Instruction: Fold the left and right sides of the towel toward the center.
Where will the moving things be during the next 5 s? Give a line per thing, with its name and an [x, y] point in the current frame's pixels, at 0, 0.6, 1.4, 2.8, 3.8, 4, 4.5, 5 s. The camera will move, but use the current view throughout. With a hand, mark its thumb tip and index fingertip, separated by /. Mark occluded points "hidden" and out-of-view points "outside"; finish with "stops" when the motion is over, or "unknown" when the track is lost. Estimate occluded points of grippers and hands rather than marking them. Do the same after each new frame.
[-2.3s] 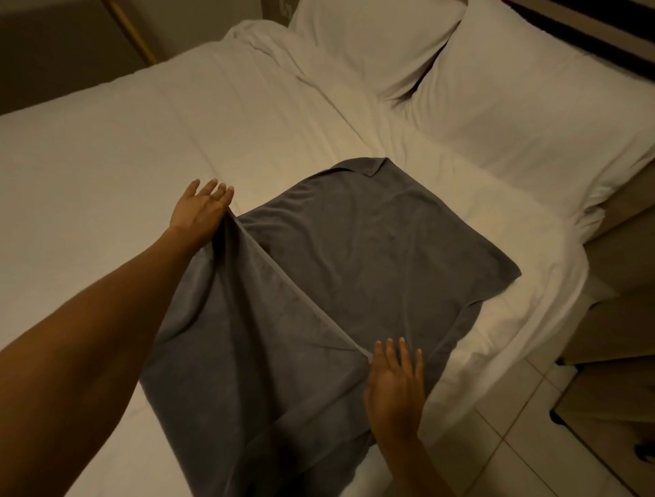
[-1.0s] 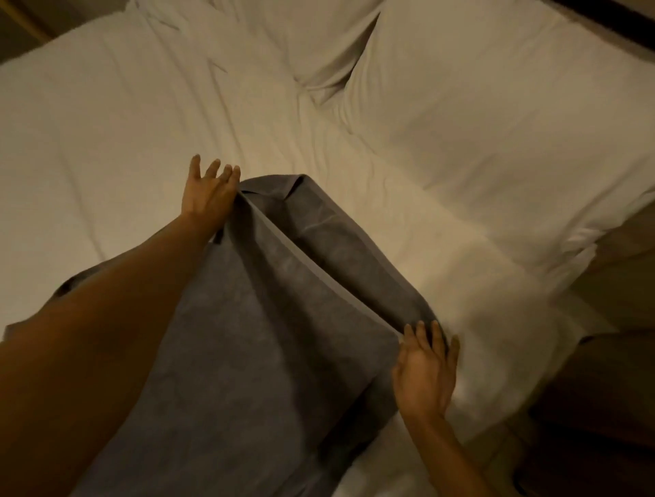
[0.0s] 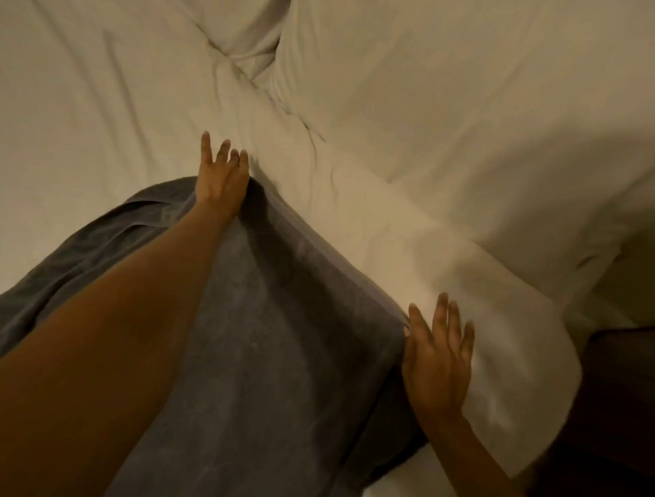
gray towel: [246, 348] [227, 332] [219, 328] [164, 465] outside outside [148, 487] [162, 472]
left hand: [236, 186]/[241, 148] [229, 221]/[214, 186] [197, 185]/[184, 152] outside outside outside outside outside
right hand: [406, 322]/[418, 309] [334, 307]/[338, 285] [288, 282]/[293, 249] outside/[335, 496] outside outside [384, 491]/[375, 441] [388, 442]/[366, 408]

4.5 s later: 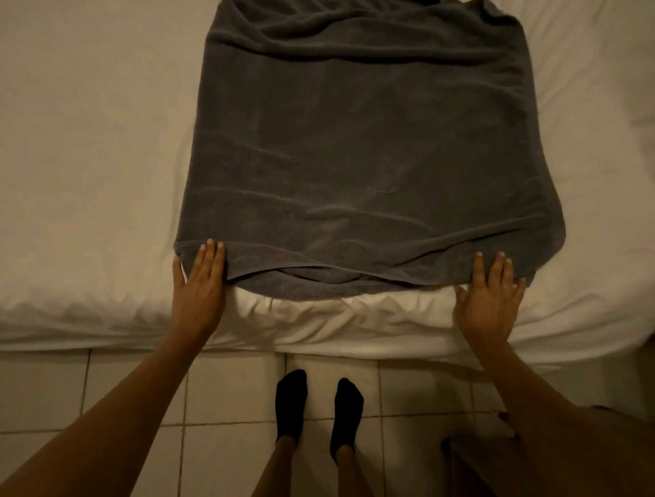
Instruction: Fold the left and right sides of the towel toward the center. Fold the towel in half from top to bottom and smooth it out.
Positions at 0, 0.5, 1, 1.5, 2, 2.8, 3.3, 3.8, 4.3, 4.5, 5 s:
gray towel: [368, 149] [376, 150] [381, 148] [379, 155] [382, 148] [398, 136] [374, 181] [357, 208] outside outside hidden
left hand: [217, 278]/[213, 244] [226, 271]/[224, 237] [184, 265]/[184, 234] [211, 295]/[212, 253] [206, 292]/[209, 252] [167, 269]/[190, 226] [50, 324]/[110, 278] [34, 340]/[94, 294] outside unknown
right hand: [460, 287]/[483, 255] [483, 268]/[485, 241] [503, 281]/[504, 253] [506, 278]/[509, 250] [525, 278]/[528, 244] [584, 261]/[563, 224] [621, 343]/[588, 288] [618, 366]/[581, 308] outside outside unknown

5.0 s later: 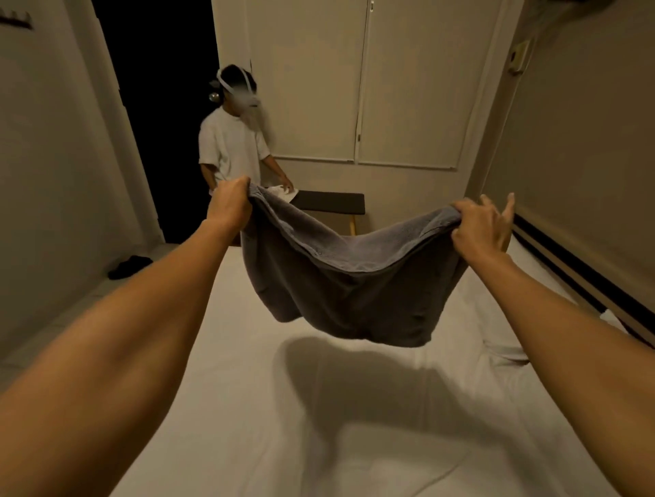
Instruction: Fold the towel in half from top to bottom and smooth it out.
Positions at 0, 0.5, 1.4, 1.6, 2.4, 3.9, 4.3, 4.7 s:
gray towel: [353, 282] [274, 437] outside outside outside [292, 463] [288, 472] [288, 465]
left hand: [240, 193]/[244, 190] [153, 435]/[158, 405] outside outside outside [237, 392]/[237, 372] [253, 413]/[250, 397] [245, 441]/[239, 420]
right hand: [461, 227]/[454, 204] [405, 468]/[397, 441] outside outside outside [362, 415]/[371, 395] [352, 428]/[359, 412] [344, 456]/[354, 441]

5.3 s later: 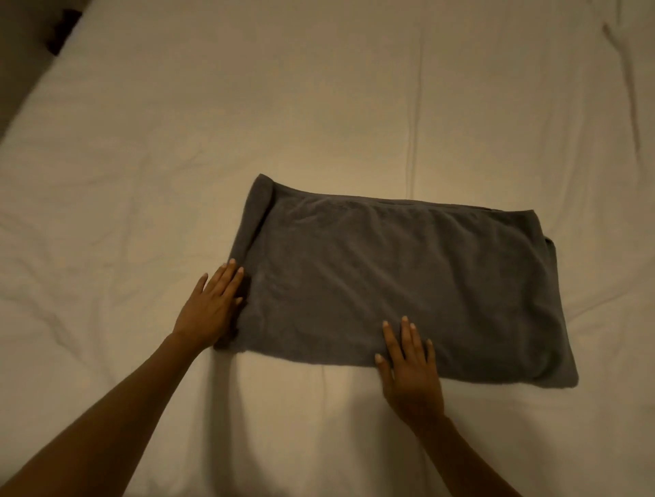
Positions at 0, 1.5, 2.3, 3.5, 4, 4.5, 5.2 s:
gray towel: [399, 287] [371, 285] [359, 276] [484, 295] [489, 297] [476, 299] [481, 298]
left hand: [244, 296]/[239, 266] [272, 242]/[287, 226] [259, 205]/[282, 192] [511, 217]/[547, 196] [537, 250]/[550, 220] [541, 243]/[555, 224] [550, 207]/[546, 204]
right hand: [380, 357]/[388, 333] [267, 343]/[287, 313] [227, 322]/[266, 309] [510, 345]/[560, 329] [573, 335]/[610, 317] [574, 339]/[569, 337] [599, 322]/[593, 327]

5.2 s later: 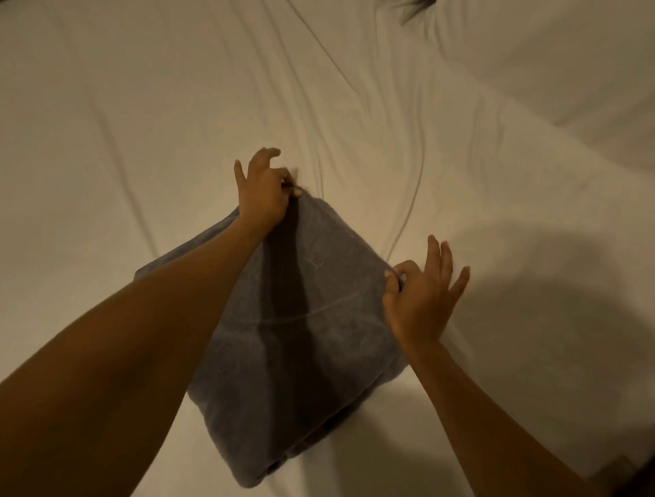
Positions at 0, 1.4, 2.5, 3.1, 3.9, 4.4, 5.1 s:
gray towel: [287, 328] [284, 310] [252, 338] [152, 457] [171, 420] [227, 378] [222, 378]
left hand: [290, 184]/[289, 182] [174, 333]/[180, 297] [165, 335]/[177, 298] [28, 459]/[48, 410] [132, 312]/[136, 301] [207, 288]/[217, 261] [209, 323]/[217, 280]
right hand: [394, 273]/[395, 279] [225, 473]/[254, 430] [244, 491]/[272, 440] outside [213, 478]/[244, 462] [306, 395]/[328, 374] [248, 412]/[277, 367]

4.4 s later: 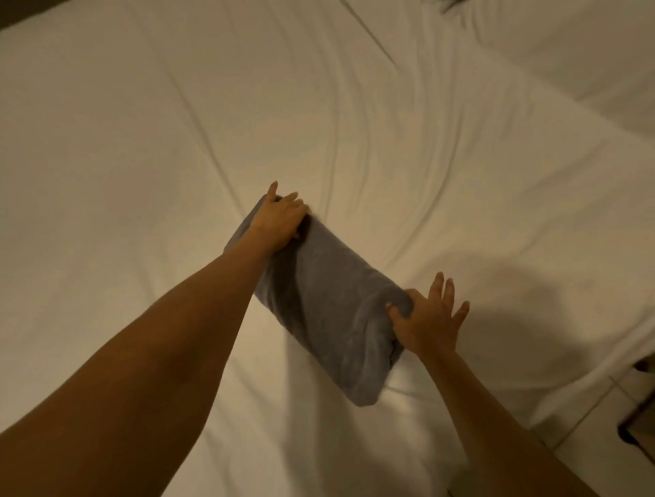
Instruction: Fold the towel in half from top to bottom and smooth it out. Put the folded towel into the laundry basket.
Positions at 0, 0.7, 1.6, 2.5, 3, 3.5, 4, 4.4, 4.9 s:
gray towel: [322, 297] [321, 296] [327, 296] [307, 289] [315, 296] [324, 332] outside hidden hidden
left hand: [301, 229]/[305, 209] [307, 255]/[307, 224] [335, 312]/[314, 288] [363, 370]/[328, 349] [360, 382]/[328, 360] [347, 409]/[279, 363] unknown
right hand: [391, 303]/[402, 292] [347, 316]/[364, 286] [392, 369]/[376, 319] [378, 348]/[360, 302] [395, 353]/[367, 311] [389, 350]/[353, 294] outside unknown

